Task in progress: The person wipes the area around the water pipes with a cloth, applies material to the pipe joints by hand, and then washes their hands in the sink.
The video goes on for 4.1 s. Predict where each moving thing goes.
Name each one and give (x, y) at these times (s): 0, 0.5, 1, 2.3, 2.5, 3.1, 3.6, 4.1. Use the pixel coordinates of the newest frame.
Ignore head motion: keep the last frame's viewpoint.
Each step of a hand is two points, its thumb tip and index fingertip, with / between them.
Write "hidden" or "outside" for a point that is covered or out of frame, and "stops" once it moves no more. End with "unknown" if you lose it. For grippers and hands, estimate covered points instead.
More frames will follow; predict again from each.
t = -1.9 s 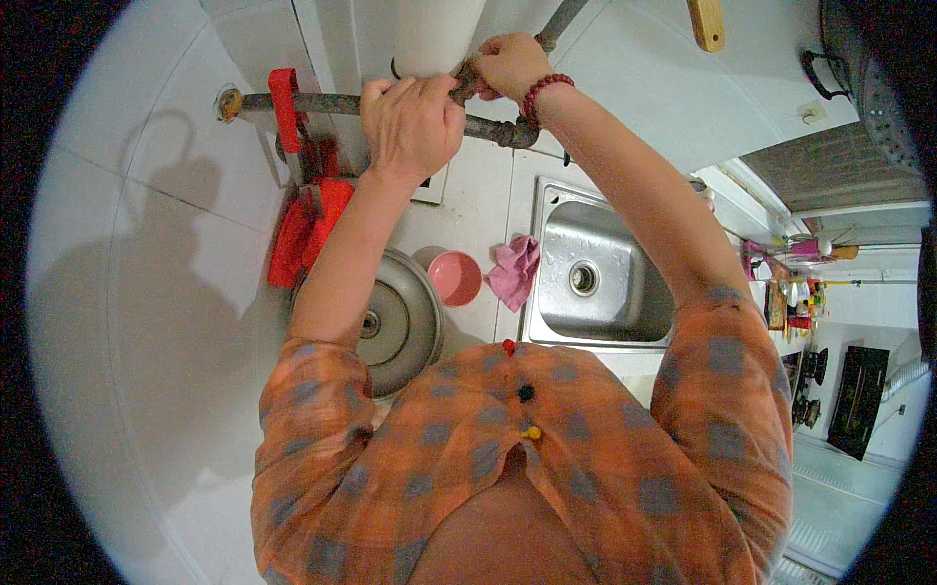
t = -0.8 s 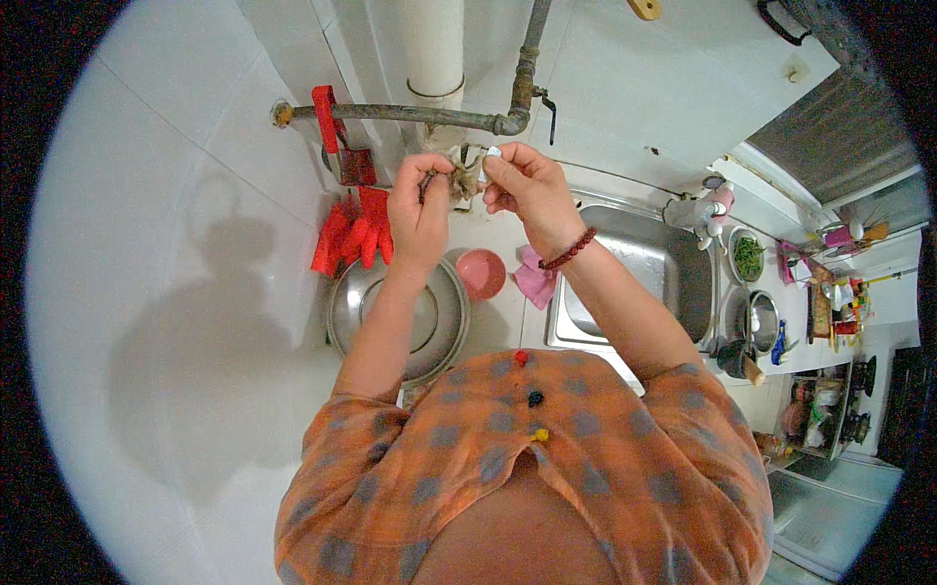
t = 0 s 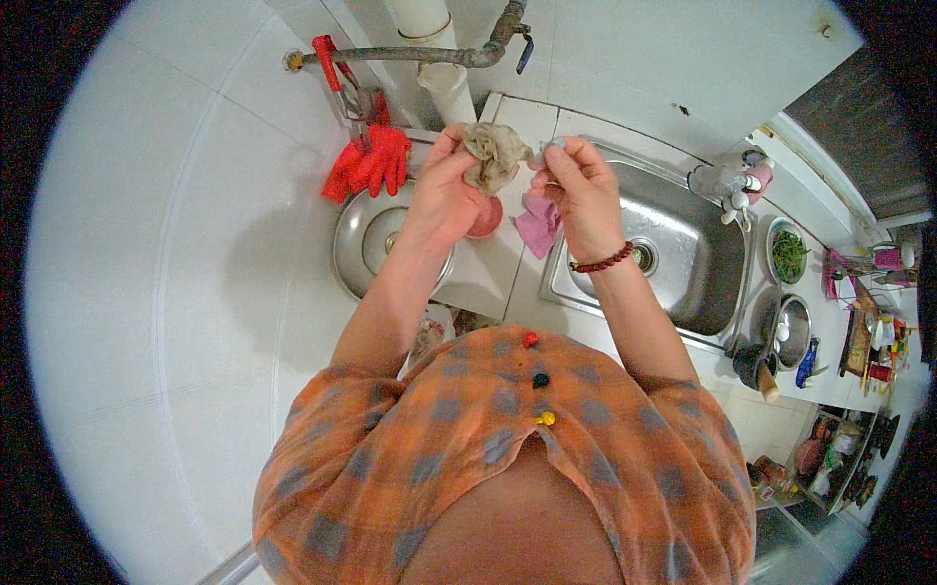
crumpled gray-beige rag: (493, 154) (446, 150) (423, 72) (435, 60) (444, 64) (448, 72) stops
small gray-white scrap: (549, 149) (594, 202) (607, 227) (482, 116) (461, 89) (472, 67) (463, 67) (461, 68)
left hand: (474, 152)/(474, 129) (431, 142)/(434, 132) (435, 68)/(428, 65) (443, 58)/(442, 58) (437, 60)/(437, 60) stops
right hand: (556, 151)/(553, 150) (594, 205)/(593, 207) (608, 225)/(607, 231) (481, 116)/(484, 115) (466, 84)/(469, 85) (470, 63)/(474, 61) (460, 64)/(465, 65) (462, 62)/(466, 61)

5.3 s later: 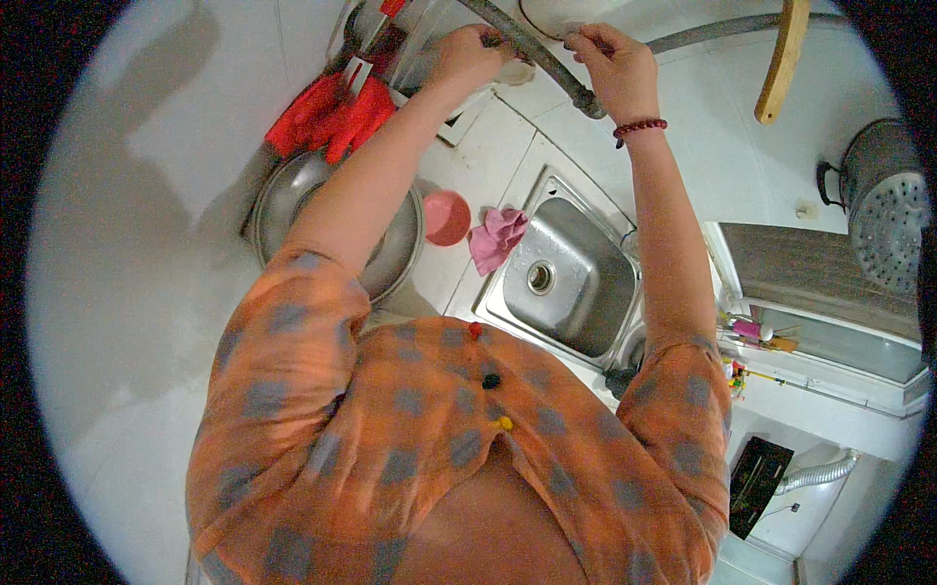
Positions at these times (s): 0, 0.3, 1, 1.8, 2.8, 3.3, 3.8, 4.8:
crumpled gray-beige rag: (501, 44) (489, 59) (515, 57) (458, 52) (471, 67) (480, 53) (501, 61) (510, 171)
small gray-white scrap: (572, 31) (558, 44) (570, 51) (576, 50) (570, 48) (570, 45) (573, 46) hidden
left hand: (511, 51)/(502, 45) (502, 60)/(495, 52) (512, 53)/(509, 45) (477, 50)/(473, 46) (494, 63)/(492, 56) (493, 58)/(493, 52) (500, 57)/(501, 49) (499, 155)/(507, 149)
right hand: (574, 37)/(577, 35) (567, 49)/(571, 46) (576, 53)/(578, 54) (577, 51)/(582, 53) (574, 50)/(580, 53) (573, 50)/(577, 53) (574, 50)/(579, 53) (523, 183)/(546, 155)

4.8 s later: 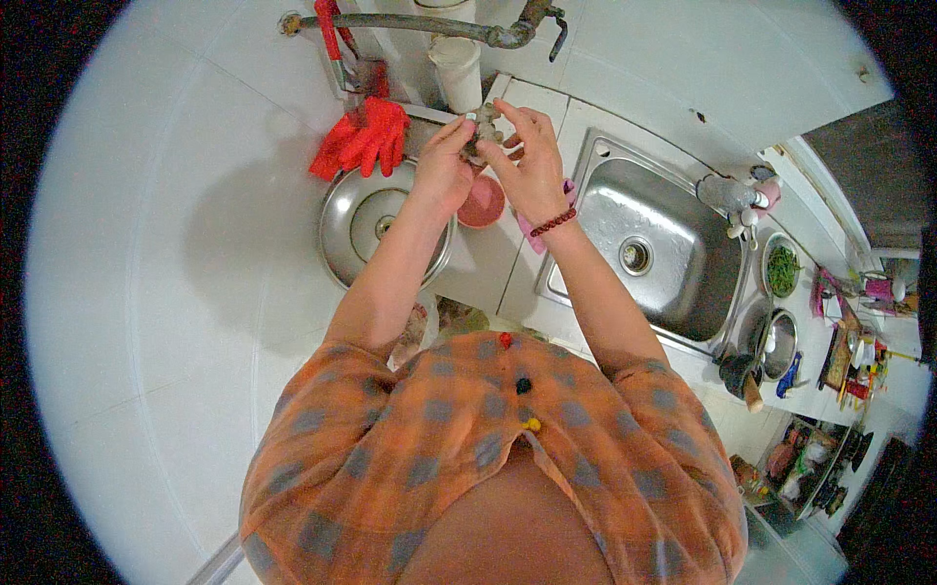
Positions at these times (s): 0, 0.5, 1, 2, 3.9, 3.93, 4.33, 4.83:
crumpled gray-beige rag: (483, 132) (505, 55) (503, 52) (526, 87) hidden hidden hidden hidden
left hand: (470, 122)/(482, 115) (417, 67)/(424, 63) (435, 48)/(440, 46) (423, 63)/(430, 59) (433, 357)/(437, 332) (446, 352)/(452, 326) (687, 276)/(689, 263) (676, 248)/(671, 245)
right hand: (496, 138)/(502, 103) (488, 47)/(491, 49) (481, 45)/(488, 41) (525, 87)/(518, 83) (448, 377)/(438, 362) (457, 371)/(450, 357) (727, 261)/(724, 254) (767, 140)/(767, 134)

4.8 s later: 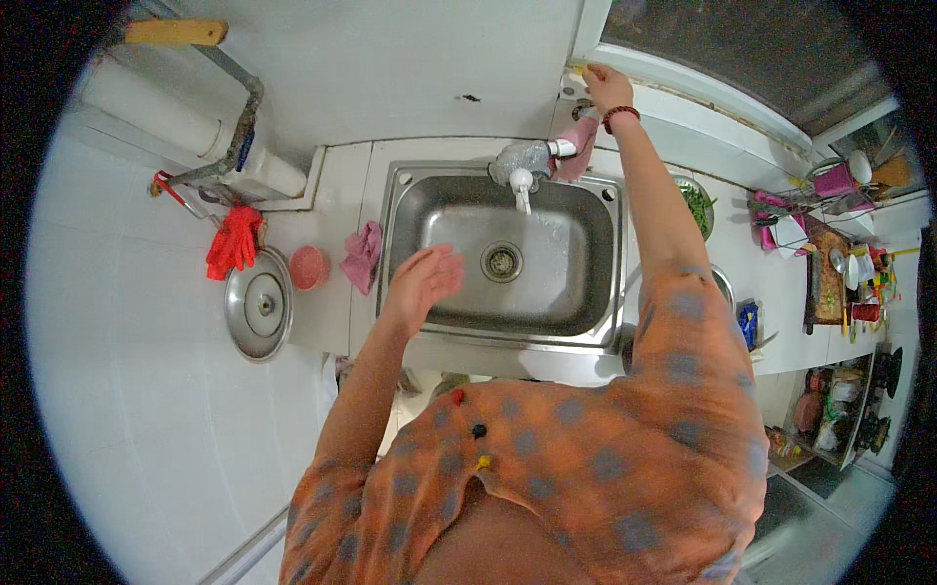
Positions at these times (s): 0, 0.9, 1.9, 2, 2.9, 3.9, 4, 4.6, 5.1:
left hand: (434, 253)/(449, 248) (529, 193)/(546, 194) (527, 195)/(546, 205) (523, 191)/(539, 200) (519, 211)/(530, 218) (491, 209)/(510, 205) (494, 199)/(521, 204) (500, 207)/(531, 211) (512, 223)/(513, 226)
right hand: (585, 73)/(589, 66) (550, 215)/(544, 206) (555, 202)/(545, 195) (544, 216)/(534, 204) (514, 223)/(518, 214) (539, 206)/(515, 200) (528, 216)/(512, 206) (525, 269)/(508, 228) (540, 258)/(515, 230)

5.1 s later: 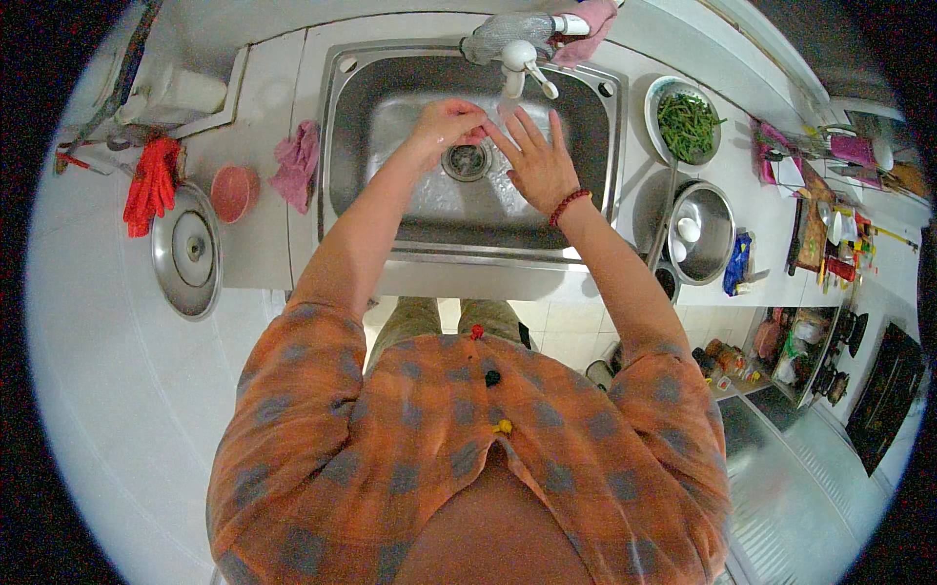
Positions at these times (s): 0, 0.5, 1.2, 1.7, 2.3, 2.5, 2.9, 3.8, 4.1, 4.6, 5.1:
left hand: (483, 116)/(484, 120) (507, 111)/(501, 114) (498, 102)/(503, 109) (510, 112)/(504, 115) (511, 115)/(510, 116) (513, 146)/(513, 114) (506, 165)/(518, 109) (452, 102)/(471, 99) (469, 99)/(486, 100) (490, 106)/(488, 107) (501, 109)/(495, 113)
right hand: (518, 159)/(489, 123) (538, 146)/(513, 116) (530, 166)/(512, 111) (536, 167)/(515, 114) (500, 132)/(497, 107) (494, 111)/(487, 105) (560, 99)/(526, 90) (474, 150)/(464, 101) (492, 155)/(474, 108) (513, 156)/(495, 109) (526, 156)/(505, 111)

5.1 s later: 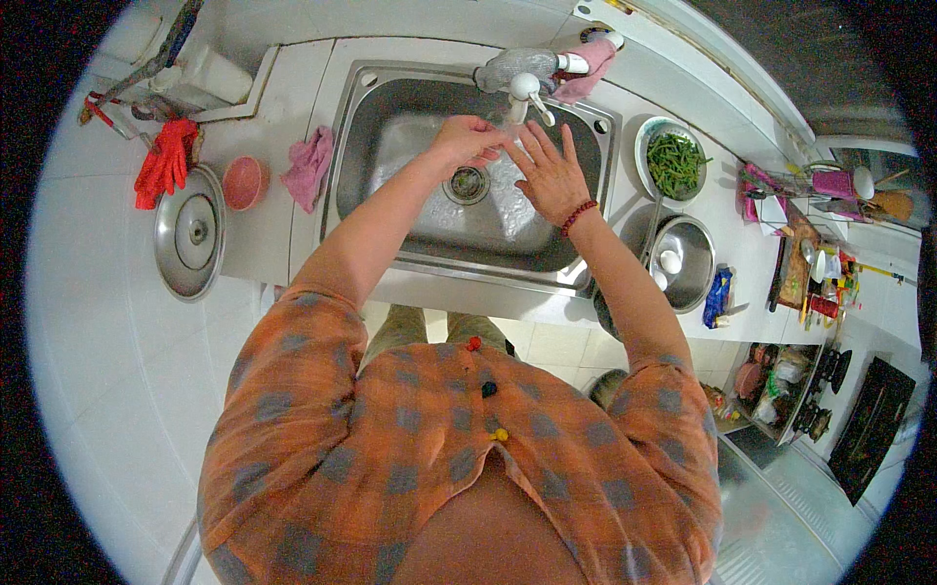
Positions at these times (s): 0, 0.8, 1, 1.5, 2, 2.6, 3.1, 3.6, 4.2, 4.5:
pink cleaning cloth: (307, 167) (307, 167) (307, 167) (307, 167) (307, 167) (307, 167) (313, 170) (234, 118) (283, 49) (283, 105)
white faucet lever: (540, 105) (540, 105) (540, 105) (518, 106) (517, 97) stops
left hand: (504, 137)/(498, 140) (495, 123)/(498, 133) (514, 112)/(525, 117) (493, 145)/(490, 147) (476, 149)/(491, 144) (419, 196)/(423, 174) (337, 230)/(340, 223) (332, 230)/(334, 227) (332, 233)/(333, 230) (325, 229)/(326, 226)
right hand: (523, 182)/(507, 138) (520, 180)/(506, 134) (560, 155)/(557, 129) (537, 107)/(503, 85) (523, 193)/(502, 163) (463, 217)/(472, 200) (316, 181)/(309, 155) (233, 123)/(224, 119) (274, 52)/(275, 43) (270, 95)/(273, 90)

